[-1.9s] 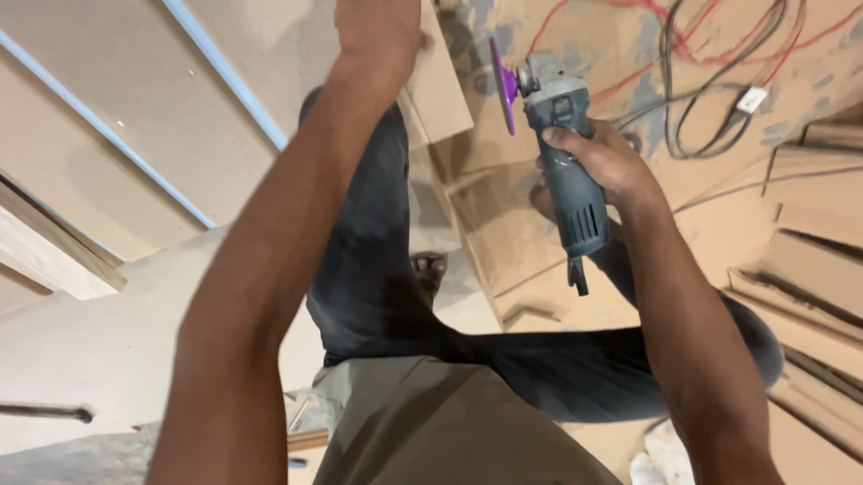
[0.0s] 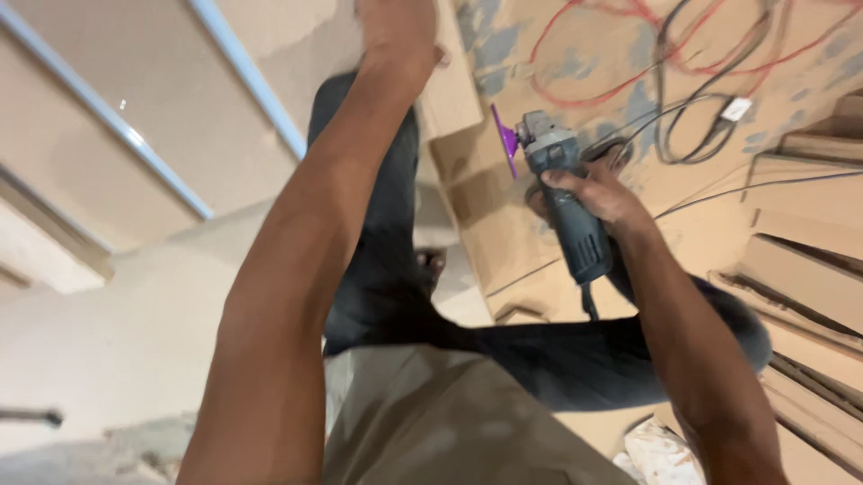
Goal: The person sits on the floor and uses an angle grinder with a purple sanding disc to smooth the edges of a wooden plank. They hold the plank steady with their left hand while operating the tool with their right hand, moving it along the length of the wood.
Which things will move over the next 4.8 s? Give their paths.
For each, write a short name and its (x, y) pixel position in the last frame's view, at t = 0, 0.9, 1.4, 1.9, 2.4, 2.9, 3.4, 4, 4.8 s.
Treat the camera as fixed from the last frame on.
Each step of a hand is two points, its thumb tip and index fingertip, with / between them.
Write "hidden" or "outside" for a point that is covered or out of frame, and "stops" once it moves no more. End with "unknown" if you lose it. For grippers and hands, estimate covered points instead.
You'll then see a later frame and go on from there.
angle grinder with purple sanding disc: (564, 191) outside outside (548, 75) (586, 186) (595, 166) (553, 191) (527, 125) outside
left hand: (442, 49)/(414, 17) (438, 51)/outside (437, 42)/outside (445, 48)/outside (453, 50)/outside (429, 59)/(437, 48) (409, 51)/outside (422, 55)/outside (420, 58)/outside
right hand: (545, 176)/(544, 184) outside outside (523, 51)/(527, 61) (575, 171)/(568, 175) (585, 150)/(577, 149) (540, 184)/(538, 184) (509, 116)/(509, 119) outside

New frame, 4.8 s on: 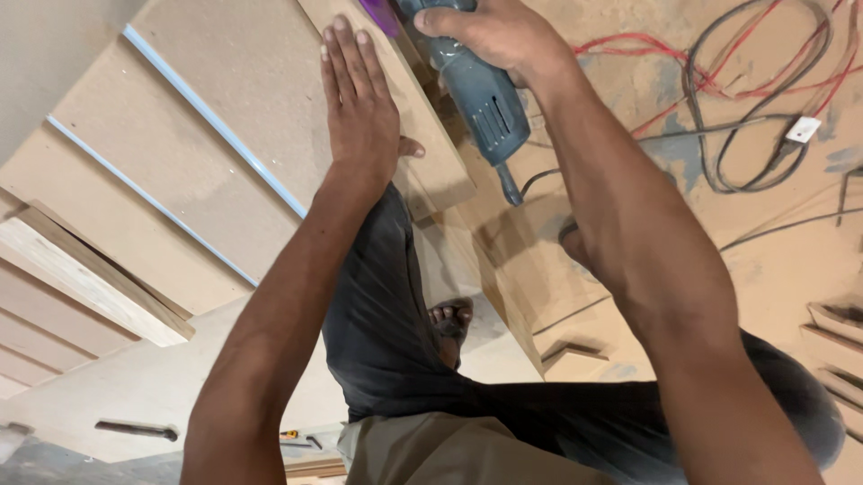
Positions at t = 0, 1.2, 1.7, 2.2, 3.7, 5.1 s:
angle grinder with purple sanding disc: (465, 61) (591, 243) (584, 245) (580, 244) (558, 205) (596, 264)
left hand: (423, 148)/(357, 38) (443, 157)/(443, 136) (404, 111)/(406, 84) (439, 129)/(385, 25) (441, 135)/(376, 20) (446, 132)/(386, 23)
right hand: (423, 27)/(434, 20) (573, 233)/(572, 231) (564, 236)/(565, 227) (561, 236)/(563, 229) (534, 197)/(539, 190) (574, 247)/(577, 246)

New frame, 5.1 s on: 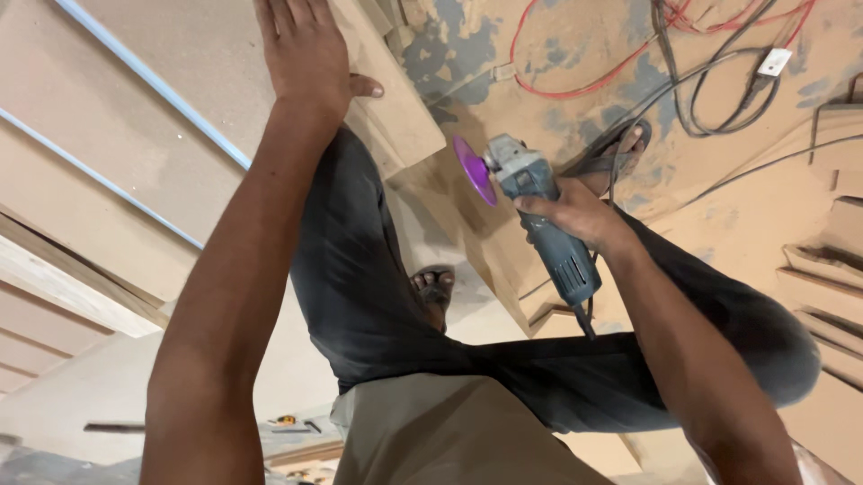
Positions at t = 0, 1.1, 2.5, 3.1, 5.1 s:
angle grinder with purple sanding disc: (542, 216) (517, 188) outside (440, 27) (587, 149)
right hand: (517, 199)/(524, 200) (496, 182)/(504, 177) outside (403, 14)/(422, 4) (575, 135)/(573, 141)

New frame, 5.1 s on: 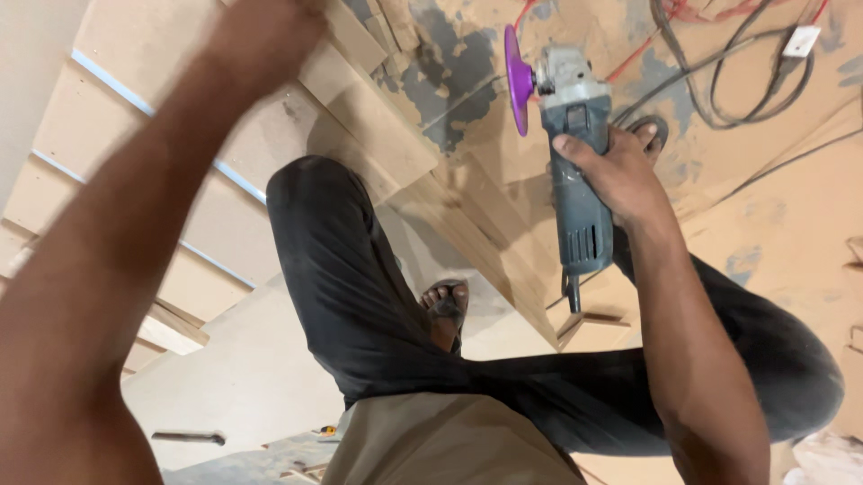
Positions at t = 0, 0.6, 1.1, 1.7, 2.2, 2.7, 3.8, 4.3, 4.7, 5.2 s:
angle grinder with purple sanding disc: (577, 155) (574, 147) (546, 185) (558, 204) (533, 211) (520, 203) (536, 213) (529, 212) (518, 205) (532, 211)
right hand: (560, 140)/(564, 146) (557, 128)/(557, 134) (524, 175)/(533, 169) (542, 209)/(546, 193) (513, 222)/(518, 198) (496, 210)/(505, 188) (515, 221)/(525, 200) (508, 218)/(517, 197) (499, 213)/(507, 192) (514, 219)/(526, 211)

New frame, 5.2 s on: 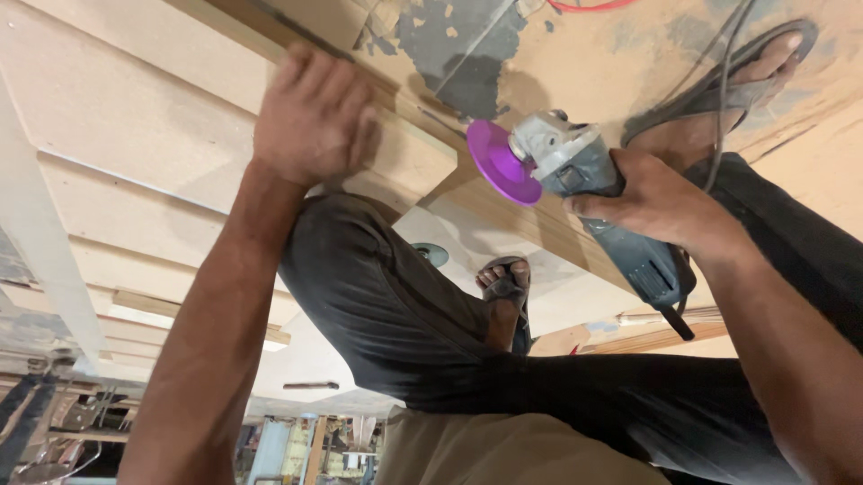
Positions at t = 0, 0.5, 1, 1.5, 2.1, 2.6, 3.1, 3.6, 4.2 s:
angle grinder with purple sanding disc: (593, 197) (560, 183) (593, 204) (621, 183) (598, 203) (572, 186) (606, 195) (613, 197) (568, 178)
left hand: (373, 107)/(359, 98) (353, 84)/(347, 73) (344, 85)/(341, 73) (428, 174)/(436, 157) (395, 140)/(387, 95) (393, 141)/(364, 82) (375, 135)/(332, 37) (335, 114)/(232, 31) (315, 96)/(237, 22)
right hand: (569, 214)/(586, 194) (529, 206)/(547, 168) (563, 222)/(576, 197) (588, 207)/(600, 185) (564, 221)/(583, 179) (545, 211)/(561, 171) (579, 216)/(597, 185) (582, 214)/(600, 178) (534, 204)/(550, 161)

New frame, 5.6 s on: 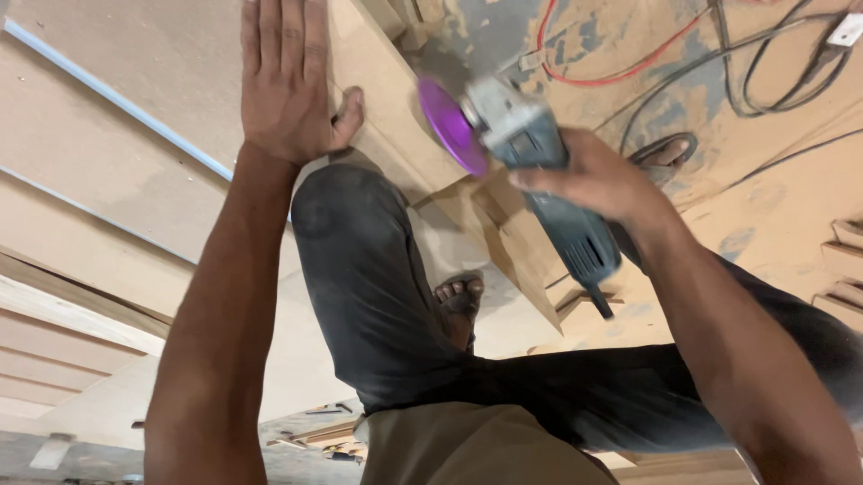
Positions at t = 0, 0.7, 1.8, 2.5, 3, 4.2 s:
angle grinder with purple sanding disc: (539, 172) (574, 218) (463, 17) (612, 206) (602, 177) outside
left hand: (355, 88)/outside (351, 76)/outside (357, 87)/outside (357, 91)/(315, 2) (398, 126)/(308, 0) (414, 113)/outside
right hand: (515, 184)/(523, 155) (556, 224)/(557, 209) outside (593, 216)/(594, 199) (593, 157)/(584, 172) outside

